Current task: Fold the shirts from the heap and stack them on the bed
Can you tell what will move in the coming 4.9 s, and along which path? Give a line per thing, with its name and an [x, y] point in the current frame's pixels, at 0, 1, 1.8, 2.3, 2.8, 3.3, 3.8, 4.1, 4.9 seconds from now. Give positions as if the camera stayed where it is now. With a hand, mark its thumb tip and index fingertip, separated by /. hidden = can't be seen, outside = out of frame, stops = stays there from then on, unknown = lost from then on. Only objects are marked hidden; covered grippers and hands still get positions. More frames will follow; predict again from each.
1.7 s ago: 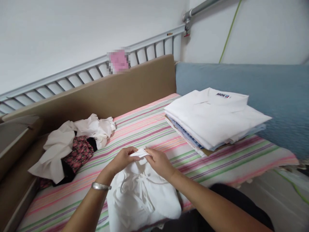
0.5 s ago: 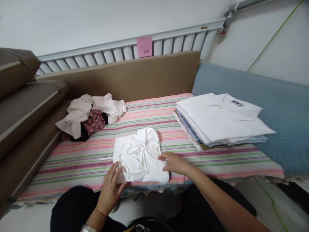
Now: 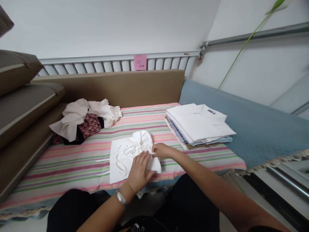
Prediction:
left hand: [154, 171]/[151, 154] [145, 149]/[141, 137] [126, 164]/[122, 154] [112, 155]/[113, 160] [111, 148]/[110, 155] [110, 147]/[110, 149] [124, 157]/[119, 149] [124, 158]/[121, 149] [121, 155]/[119, 147]
right hand: [154, 156]/[152, 155] [152, 157]/[149, 152] [149, 153]/[148, 146] [146, 147]/[147, 149] [145, 148]/[146, 148] [149, 150]/[149, 145] [144, 135]/[143, 132] [146, 137]/[145, 136] [146, 134]/[142, 126]

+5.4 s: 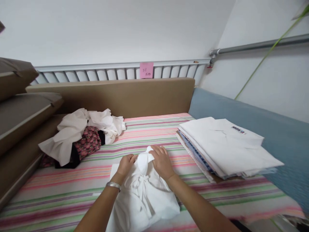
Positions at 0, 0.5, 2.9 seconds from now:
white shirt with neck ties: [143, 191] [144, 194] [269, 122]
left hand: [137, 155]/[135, 163] [134, 169]/[133, 159] unknown
right hand: [154, 158]/[148, 152] [143, 161]/[141, 153] outside/[298, 96]

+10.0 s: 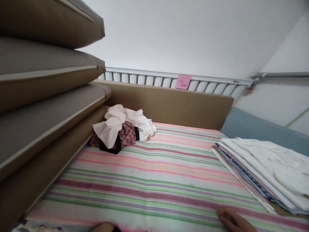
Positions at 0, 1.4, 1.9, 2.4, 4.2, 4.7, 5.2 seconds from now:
right hand: [217, 213]/[218, 216] [220, 212]/[219, 215] [222, 212]/[218, 211] [221, 218]/[218, 215] [218, 207]/[210, 200] [217, 206]/[210, 199] [216, 208]/[209, 200]

